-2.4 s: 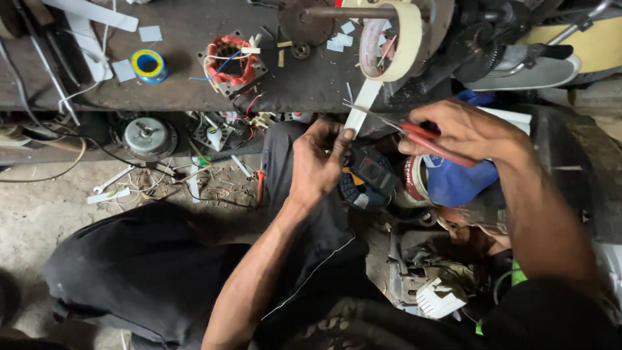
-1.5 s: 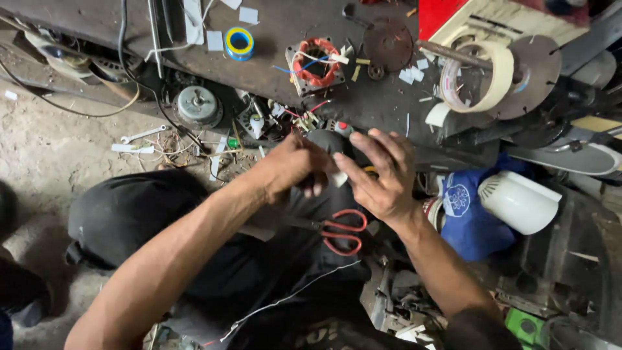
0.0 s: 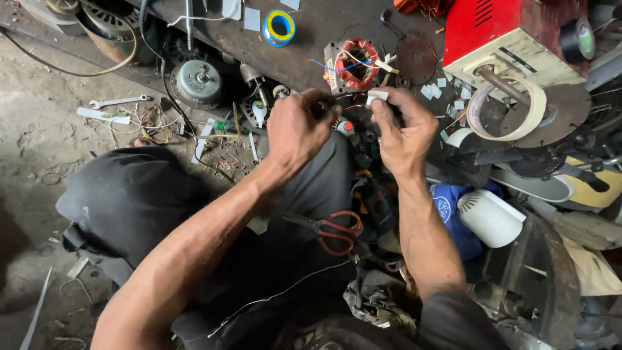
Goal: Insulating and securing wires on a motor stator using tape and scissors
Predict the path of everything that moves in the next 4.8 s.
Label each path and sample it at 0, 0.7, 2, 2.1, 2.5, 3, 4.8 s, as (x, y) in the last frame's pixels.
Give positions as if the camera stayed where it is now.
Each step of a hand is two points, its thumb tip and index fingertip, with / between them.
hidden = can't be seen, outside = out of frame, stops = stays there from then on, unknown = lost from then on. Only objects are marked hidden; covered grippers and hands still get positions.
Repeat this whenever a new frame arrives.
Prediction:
small piece of masking tape: (377, 97) (382, 91) (380, 97) (375, 97) (371, 97) (379, 98) (387, 135)
thin red lead wire: (352, 107) (352, 112) (365, 93) (363, 92) (363, 91) (363, 91) (356, 101)
left hand: (336, 112)/(333, 104) (336, 112)/(341, 99) (361, 97)/(357, 91) (362, 102)/(357, 93) (358, 101)/(355, 91) (363, 98)/(356, 90) unknown
right hand: (374, 102)/(372, 95) (381, 100)/(379, 95) (379, 109)/(381, 93) (376, 111)/(378, 94) (371, 111)/(371, 94) (378, 110)/(379, 96) (259, 175)/(260, 179)

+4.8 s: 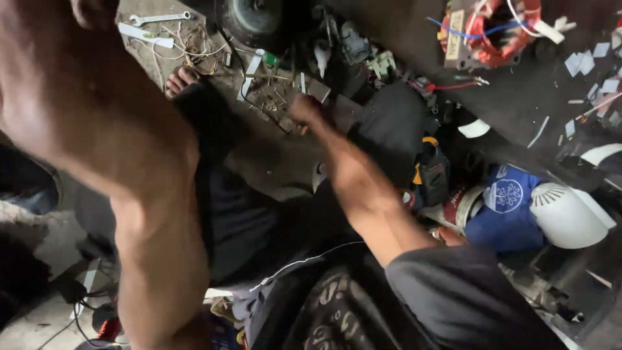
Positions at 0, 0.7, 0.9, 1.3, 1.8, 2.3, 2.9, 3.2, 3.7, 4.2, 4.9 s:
orange-handled soldering iron: hidden (314, 86) (311, 85) (330, 106) (384, 166) (400, 174) (473, 169) (457, 157) (447, 151) stops
blue and yellow solder spool: outside outside outside outside (241, 113) (330, 148) (393, 172) (372, 70) (384, 65) (390, 74) (391, 76)
right hand: (297, 116)/(297, 120) (309, 90)/(306, 97) (310, 100)/(318, 100) (313, 122)/(320, 122) (383, 199)/(377, 187) (378, 196)/(378, 198) (447, 191)/(447, 180) (451, 181)/(452, 173) (452, 173)/(441, 158) (450, 175)/(438, 160) (449, 176)/(436, 161)

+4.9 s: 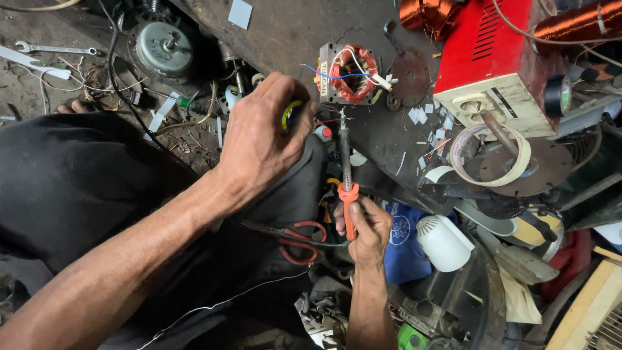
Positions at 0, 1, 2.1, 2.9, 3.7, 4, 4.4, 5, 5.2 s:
blue and yellow solder spool: (293, 116) (293, 116) (297, 117) (300, 118) (302, 118) (303, 118) stops
left hand: (310, 109)/(303, 106) (310, 110)/(304, 106) (311, 111)/(306, 106) (314, 113)/(308, 108) (321, 112)/(312, 108) (321, 111)/(314, 108) stops

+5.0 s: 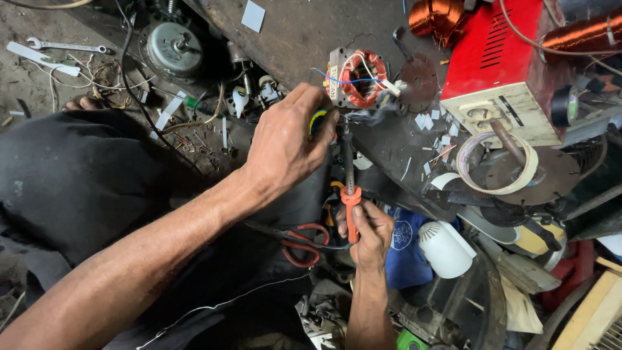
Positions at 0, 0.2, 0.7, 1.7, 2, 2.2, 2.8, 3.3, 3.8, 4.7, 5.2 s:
orange-handled soldering iron: (351, 192) (351, 192) (351, 192) (350, 192) (349, 192) (346, 201) (243, 151) (252, 144) (259, 139) (294, 164) (294, 164)
blue and yellow solder spool: (318, 122) (318, 122) (319, 122) (314, 122) (312, 121) (302, 111) (242, 64) (172, 10) (178, 6) outside outside
left hand: (336, 116)/(327, 113) (337, 115)/(328, 111) (337, 116)/(329, 114) (333, 114)/(325, 112) (331, 113)/(324, 112) (324, 102)/(316, 101) (193, 34)/(201, 69) outside outside unknown
right hand: (357, 210)/(347, 205) (357, 210)/(347, 205) (358, 209)/(347, 206) (358, 210)/(347, 206) (356, 210)/(345, 208) (354, 218)/(342, 216) (251, 157)/(250, 155) (242, 159)/(247, 148) (230, 154)/(236, 151) (305, 194)/(306, 188) (312, 193)/(312, 194)

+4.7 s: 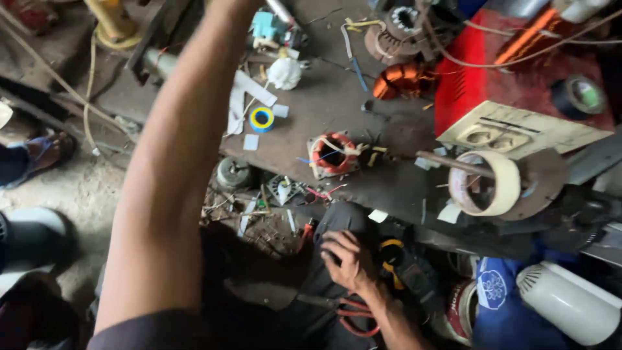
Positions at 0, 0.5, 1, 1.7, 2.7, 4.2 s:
small piece of masking tape: (378, 216) (378, 216) (378, 216) (382, 218) (345, 198) (339, 186)
right hand: (322, 252)/(321, 247) (325, 250)/(326, 251) (353, 268)/(354, 257) (378, 223)/(382, 223) (339, 201)/(340, 196) (331, 193)/(336, 196)

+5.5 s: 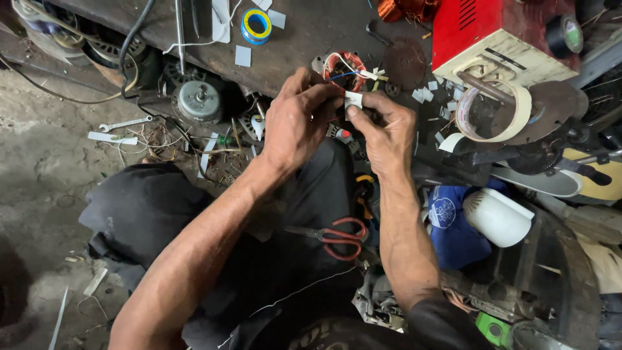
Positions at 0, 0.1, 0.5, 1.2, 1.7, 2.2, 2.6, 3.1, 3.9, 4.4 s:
small piece of masking tape: (353, 100) (353, 100) (352, 99) (351, 94) (352, 92) (353, 97) (349, 108) (348, 103) (355, 87) (349, 89)
left hand: (342, 101)/(338, 98) (342, 101)/(339, 97) (345, 103)/(351, 80) (346, 101)/(339, 95) (345, 102)/(340, 97) (335, 102)/(339, 96) (342, 96)/(342, 86) (338, 101)/(340, 93) stops
right hand: (347, 111)/(350, 101) (345, 111)/(349, 102) (350, 112)/(350, 101) (354, 107)/(356, 97) (354, 100)/(354, 94) (352, 105)/(351, 97) (357, 100)/(354, 98) (366, 95)/(363, 79) (353, 99)/(375, 100) (346, 97)/(350, 88)

